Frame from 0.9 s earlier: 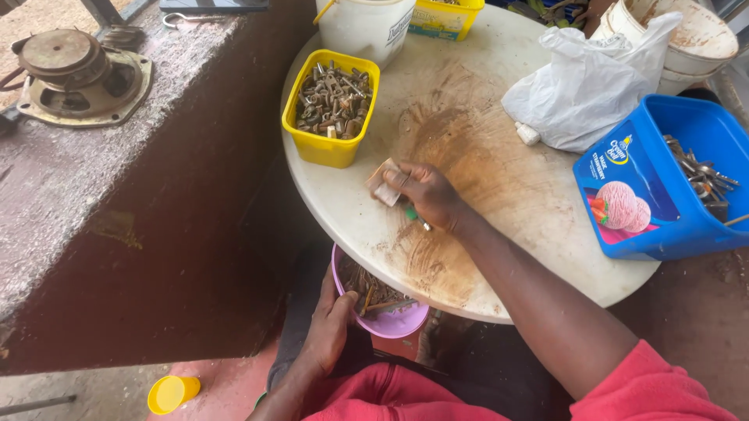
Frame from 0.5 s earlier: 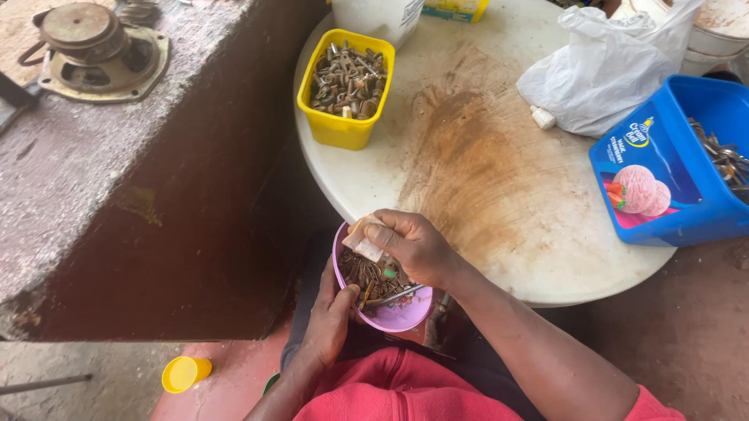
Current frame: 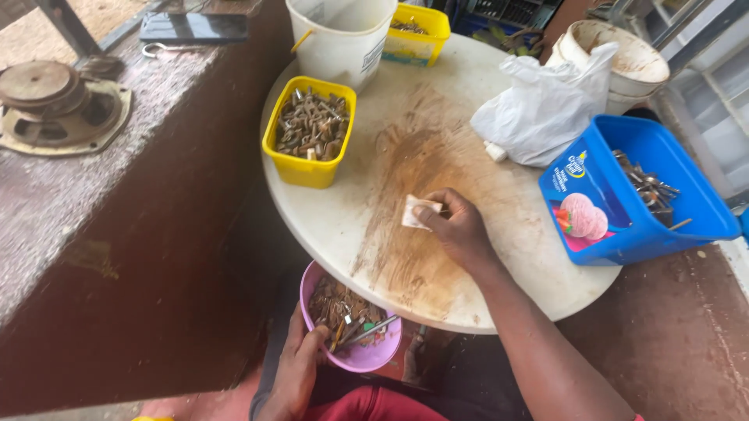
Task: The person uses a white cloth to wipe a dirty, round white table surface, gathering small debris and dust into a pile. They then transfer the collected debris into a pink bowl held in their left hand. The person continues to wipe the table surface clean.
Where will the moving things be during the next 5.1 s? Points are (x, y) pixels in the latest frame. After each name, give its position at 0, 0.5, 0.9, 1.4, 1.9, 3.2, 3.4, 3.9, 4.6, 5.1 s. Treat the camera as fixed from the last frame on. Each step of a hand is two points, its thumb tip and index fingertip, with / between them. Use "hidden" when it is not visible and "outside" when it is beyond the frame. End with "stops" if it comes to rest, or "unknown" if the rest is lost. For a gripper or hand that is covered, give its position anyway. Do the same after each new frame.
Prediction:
small stained white cloth: (418, 213) (456, 133) (447, 128) (441, 111) (429, 118) (394, 157) (394, 188) (377, 221) (362, 273) (454, 144)
right hand: (419, 211)/(424, 206) (457, 131)/(464, 142) (454, 121)/(453, 125) (443, 112)/(440, 117) (428, 110)/(430, 115) (397, 155)/(400, 162) (393, 179)/(387, 184) (374, 209)/(370, 215) (363, 268)/(357, 268) (461, 141)/(464, 150)

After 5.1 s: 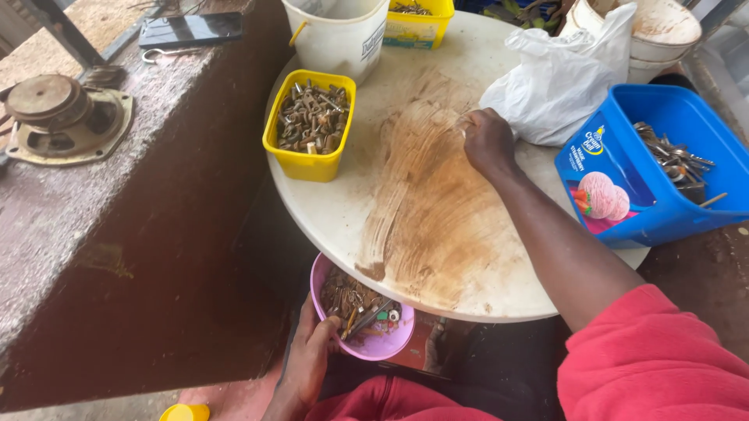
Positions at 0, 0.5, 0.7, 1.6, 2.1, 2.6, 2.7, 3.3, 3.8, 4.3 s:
small stained white cloth: (462, 126) (465, 129) (454, 123) (445, 148) (433, 141) (426, 112) (429, 105) (384, 202) (376, 222) (400, 214)
right hand: (470, 123)/(472, 132) (467, 124)/(462, 129) (462, 127)/(456, 127) (441, 141)/(435, 149) (441, 141)/(427, 144) (425, 110)/(432, 118) (429, 98)/(433, 105) (389, 198)/(387, 202) (375, 221)/(371, 221) (395, 214)/(392, 213)

